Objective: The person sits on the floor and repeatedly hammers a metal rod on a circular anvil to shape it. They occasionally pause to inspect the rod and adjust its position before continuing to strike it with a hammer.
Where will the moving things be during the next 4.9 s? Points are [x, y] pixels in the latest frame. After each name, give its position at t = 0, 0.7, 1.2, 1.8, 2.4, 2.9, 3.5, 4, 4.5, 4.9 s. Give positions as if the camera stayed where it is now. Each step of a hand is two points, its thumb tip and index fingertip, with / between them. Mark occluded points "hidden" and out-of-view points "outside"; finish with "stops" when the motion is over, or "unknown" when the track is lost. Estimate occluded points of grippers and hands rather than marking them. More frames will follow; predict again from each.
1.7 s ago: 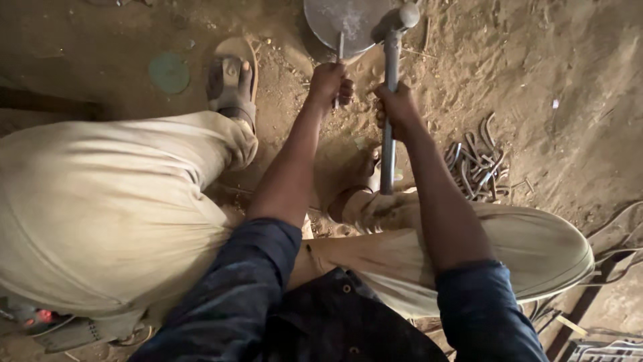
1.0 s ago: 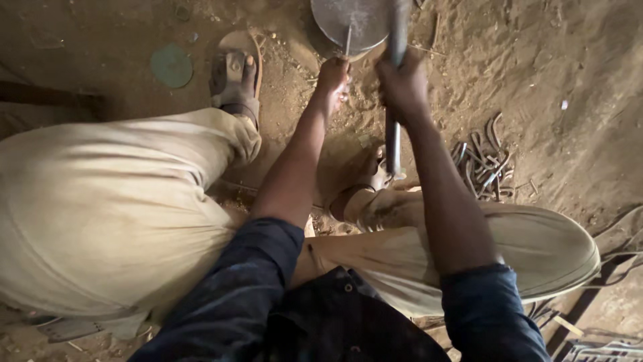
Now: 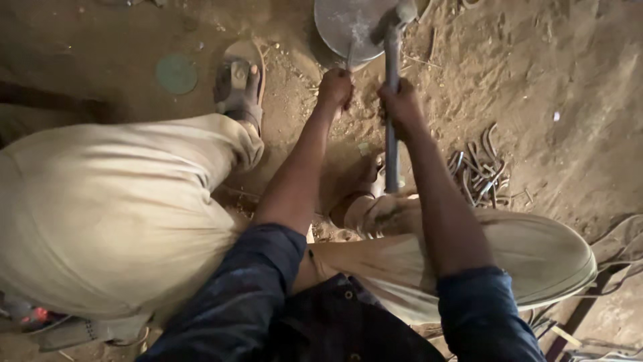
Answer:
metal-handled hammer: [392, 93] [378, 100] [453, 54] [430, 77] [384, 113] [370, 85] [372, 111] [394, 129] stops
short flat-tipped metal rod: [347, 70] [344, 69] [344, 74] [342, 74] [340, 89] [360, 28] [566, 89] [540, 55] [491, 46] [501, 42]
left hand: [348, 71]/[351, 77] [347, 74]/[351, 82] [349, 71]/[346, 82] [342, 73]/[346, 85] [343, 81]/[345, 95] [363, 36]/[369, 39] [578, 113]/[583, 80] [553, 60]/[568, 53] [479, 5]/[498, 35] [475, 1]/[514, 26]
right hand: [380, 85]/[384, 86] [372, 81]/[373, 85] [446, 28]/[439, 30] [432, 44]/[423, 55] [375, 99]/[378, 104] [363, 90]/[367, 78] [353, 74]/[361, 63] outside [532, 85]/[545, 61] [447, 102]/[460, 102]

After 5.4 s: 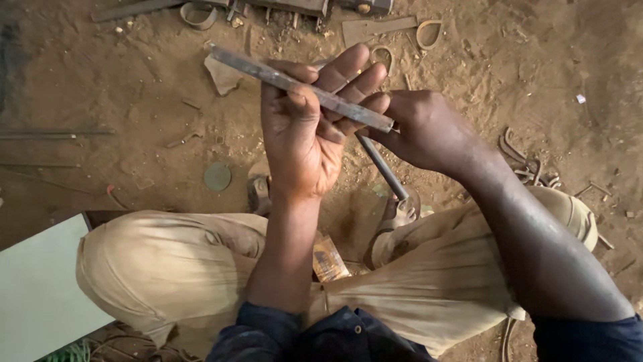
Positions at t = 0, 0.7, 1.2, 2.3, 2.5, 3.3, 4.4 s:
short flat-tipped metal rod: [300, 88] [369, 83] [409, 99] [387, 134] [385, 134] [380, 133] [395, 129]
left hand: [300, 93]/[313, 82] [381, 104]/[375, 73] [279, 104]/[258, 29] [293, 139]/[252, 32] [301, 145]/[259, 41] [325, 148]/[280, 62] [296, 138]/[274, 40]
right hand: [366, 133]/[374, 121] [403, 98]/[408, 77] [412, 92]/[396, 86] [383, 129]/[376, 113] [381, 131]/[374, 114] [379, 136]/[374, 114] [393, 118]/[383, 107]

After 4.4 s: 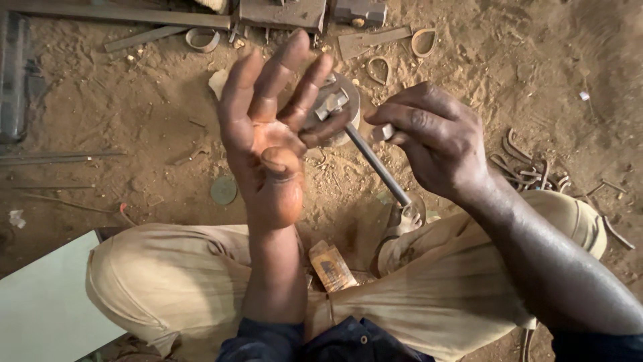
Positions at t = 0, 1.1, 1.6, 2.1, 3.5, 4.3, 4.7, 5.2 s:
short flat-tipped metal rod: [388, 134] [371, 132] [376, 130] [380, 137] [388, 126] [392, 126] [383, 133] [363, 156]
left hand: [281, 156]/[253, 60] [379, 135]/[356, 120] [357, 148]/[324, 103] [306, 109]/[309, 97] [213, 103]/[269, 27] [185, 119]/[262, 21] [178, 138]/[259, 32] [187, 184]/[241, 44]
right hand: [386, 123]/[375, 113] [368, 139]/[366, 119] [373, 130]/[364, 115] [376, 133]/[365, 118] [380, 124]/[376, 107] [384, 125]/[385, 111] [373, 136]/[373, 119] [362, 158]/[353, 137]

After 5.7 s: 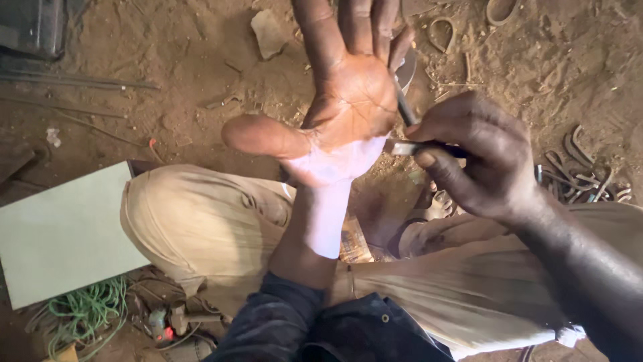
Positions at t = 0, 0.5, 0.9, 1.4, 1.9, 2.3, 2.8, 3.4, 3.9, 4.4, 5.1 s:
short flat-tipped metal rod: [426, 149] [411, 158] [415, 155] [408, 154] [405, 148] [400, 147] [426, 128] [412, 141] [419, 129] [419, 122] [392, 152]
left hand: [233, 145]/outside [248, 198]/[319, 6] [243, 195]/[318, 5] [233, 184]/outside [245, 179]/outside [262, 178]/outside [220, 113]/outside [278, 184]/outside [335, 160]/outside [287, 143]/outside [265, 140]/outside
right hand: [418, 152]/[424, 133] [421, 161]/[411, 148] [421, 149]/[422, 139] [403, 161]/[415, 141] [398, 153]/[416, 137] [392, 153]/[413, 139] [421, 133]/[442, 119] [406, 144]/[427, 130] [405, 130]/[427, 114] [413, 128]/[435, 114] [382, 155]/[399, 139]

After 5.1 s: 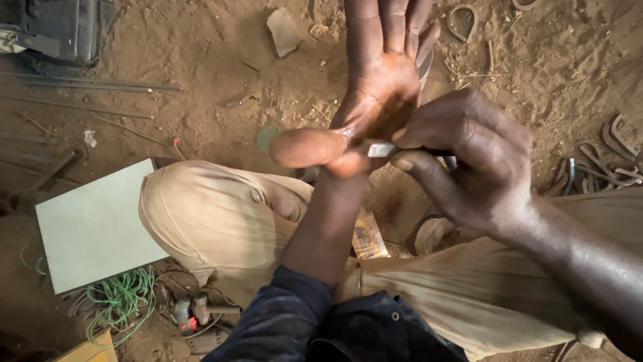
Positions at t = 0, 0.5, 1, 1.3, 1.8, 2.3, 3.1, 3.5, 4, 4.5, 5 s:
short flat-tipped metal rod: [402, 151] [399, 149] [409, 148] [412, 136] [443, 138] [448, 143] [538, 80] [529, 66] [522, 65] [504, 44] [498, 83]
left hand: [273, 143]/outside [272, 135]/outside [273, 122]/outside [270, 108]/outside [426, 137]/outside [402, 75]/outside [442, 73]/[450, 39] [483, 123]/[483, 49] [482, 119]/[507, 65] [474, 98]/[492, 66] [488, 105]/[490, 96]
right hand: [392, 155]/[409, 138] [387, 158]/[403, 137] [392, 154]/[411, 135] [408, 147]/[422, 125] [463, 110]/[445, 101] [461, 119]/[453, 106] [601, 25]/[570, 5] [593, 14]/outside outside [509, 35]/[508, 9] [509, 74]/[512, 63]

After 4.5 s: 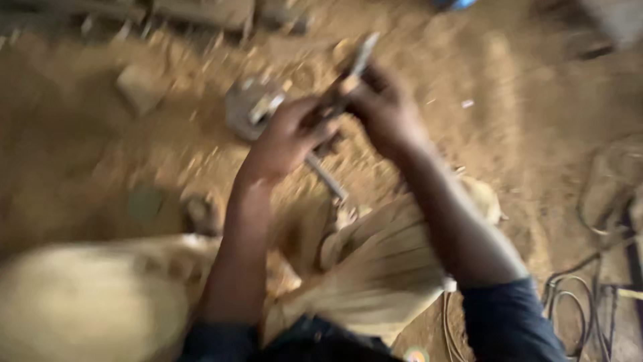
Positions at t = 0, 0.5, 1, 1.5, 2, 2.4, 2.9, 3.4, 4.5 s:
metal-handled hammer: [309, 159] [309, 159] [309, 159] [308, 154] [304, 156] [286, 149] [292, 130] [286, 149] [294, 104]
short flat-tipped metal rod: [347, 88] [348, 116] [313, 100] [252, 149] [257, 146] [261, 144] [269, 130] [271, 129] [265, 124]
left hand: [334, 127]/[342, 104] [344, 133]/[345, 126] [314, 122]/[317, 121] [255, 151]/[257, 153] [264, 160]/[266, 162] [259, 146]/[263, 149] [269, 133]/[276, 136] stops
right hand: [348, 82]/[344, 64] [353, 109]/[354, 102] [340, 122]/[342, 114] [301, 173]/[312, 160] [295, 168]/[302, 163] [280, 146]/[275, 149] [289, 131]/[299, 114] [286, 135]/[290, 130] [296, 115]/[298, 117]

